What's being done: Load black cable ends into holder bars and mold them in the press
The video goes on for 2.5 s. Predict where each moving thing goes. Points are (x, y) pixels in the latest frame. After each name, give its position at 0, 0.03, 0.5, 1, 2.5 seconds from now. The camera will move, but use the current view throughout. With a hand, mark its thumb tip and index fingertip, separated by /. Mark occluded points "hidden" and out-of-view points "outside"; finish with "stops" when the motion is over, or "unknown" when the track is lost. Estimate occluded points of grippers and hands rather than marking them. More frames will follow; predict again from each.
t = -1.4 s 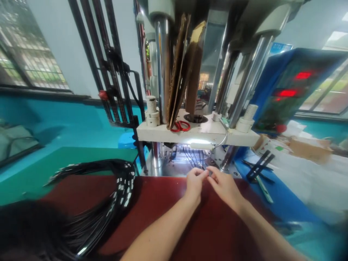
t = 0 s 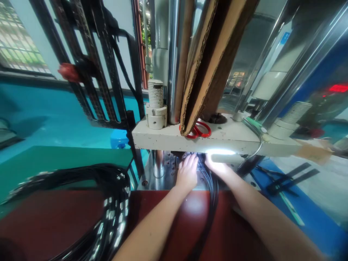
left hand: (193, 170)/(198, 158) (193, 170)/(199, 158) (192, 166)/(199, 157) (188, 167)/(197, 156) (215, 167)/(212, 161)
right hand: (203, 155)/(203, 151) (203, 155)/(203, 151) (206, 159)/(202, 158) (202, 156)/(199, 156) (212, 168)/(209, 168)

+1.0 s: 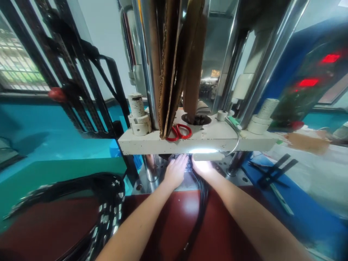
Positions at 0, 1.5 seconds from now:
left hand: (181, 168)/(189, 157) (205, 166)/(203, 161)
right hand: (193, 157)/(191, 157) (204, 168)/(202, 168)

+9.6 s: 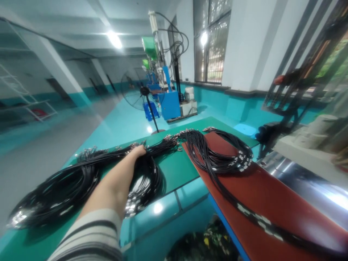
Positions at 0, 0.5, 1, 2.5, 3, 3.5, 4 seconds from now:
bundle of black cables: (142, 151) hidden hidden outside outside outside outside

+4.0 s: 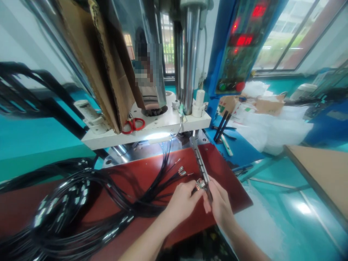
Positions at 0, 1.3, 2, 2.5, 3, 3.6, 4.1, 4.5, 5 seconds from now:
bundle of black cables: (160, 210) (160, 207) (156, 207) (159, 204) (154, 205) (158, 203) (158, 205) (160, 205) (157, 198)
metal holder bar: (202, 170) (198, 167) (198, 167) (196, 168) stops
left hand: (202, 188)/(201, 195) (202, 183)/(197, 188) (192, 175)/(190, 177) (201, 181)/(198, 185) (189, 173)/(186, 175) (193, 174)/(191, 181) (192, 175)/(190, 182) (190, 176)/(189, 182) (184, 167)/(181, 174)

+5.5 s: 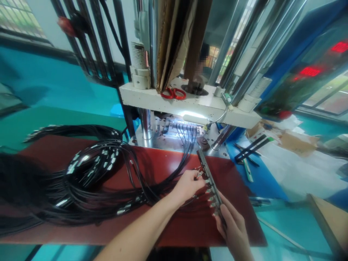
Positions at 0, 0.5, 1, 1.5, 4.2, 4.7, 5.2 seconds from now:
bundle of black cables: (184, 159) (184, 159) (184, 159) (184, 159) (188, 149) (187, 147) (199, 157)
bundle of black cables: (170, 194) (170, 195) (170, 195) (170, 195) (148, 166) stops
metal holder bar: (185, 125) (185, 125) (185, 125) (185, 125) hidden hidden (190, 131)
left hand: (206, 181)/(200, 184) (205, 181)/(199, 184) (201, 171)/(198, 178) (200, 174)/(196, 181) (193, 140)/(191, 139) (193, 137)/(192, 135) (199, 137)/(207, 143)

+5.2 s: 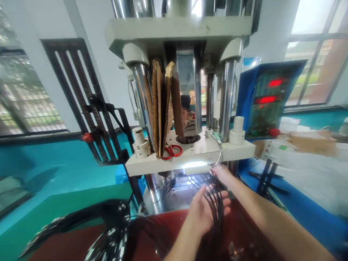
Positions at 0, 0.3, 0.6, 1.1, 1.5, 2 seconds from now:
bundle of black cables: (216, 209) (232, 223) outside (251, 238) (252, 245) (252, 248)
metal holder bar: (197, 175) (204, 181) (248, 201) (279, 232) outside outside
white plastic molding runner: hidden (204, 183) (249, 204) (272, 231) (296, 259) (319, 218)
left hand: (207, 184)/(218, 187) (228, 198)/(238, 205) outside (266, 225)/(269, 246) (261, 221)/(262, 234) (261, 222)/(262, 231)
right hand: (211, 157)/(209, 161) (226, 173)/(225, 174) (278, 193)/(277, 194) unknown

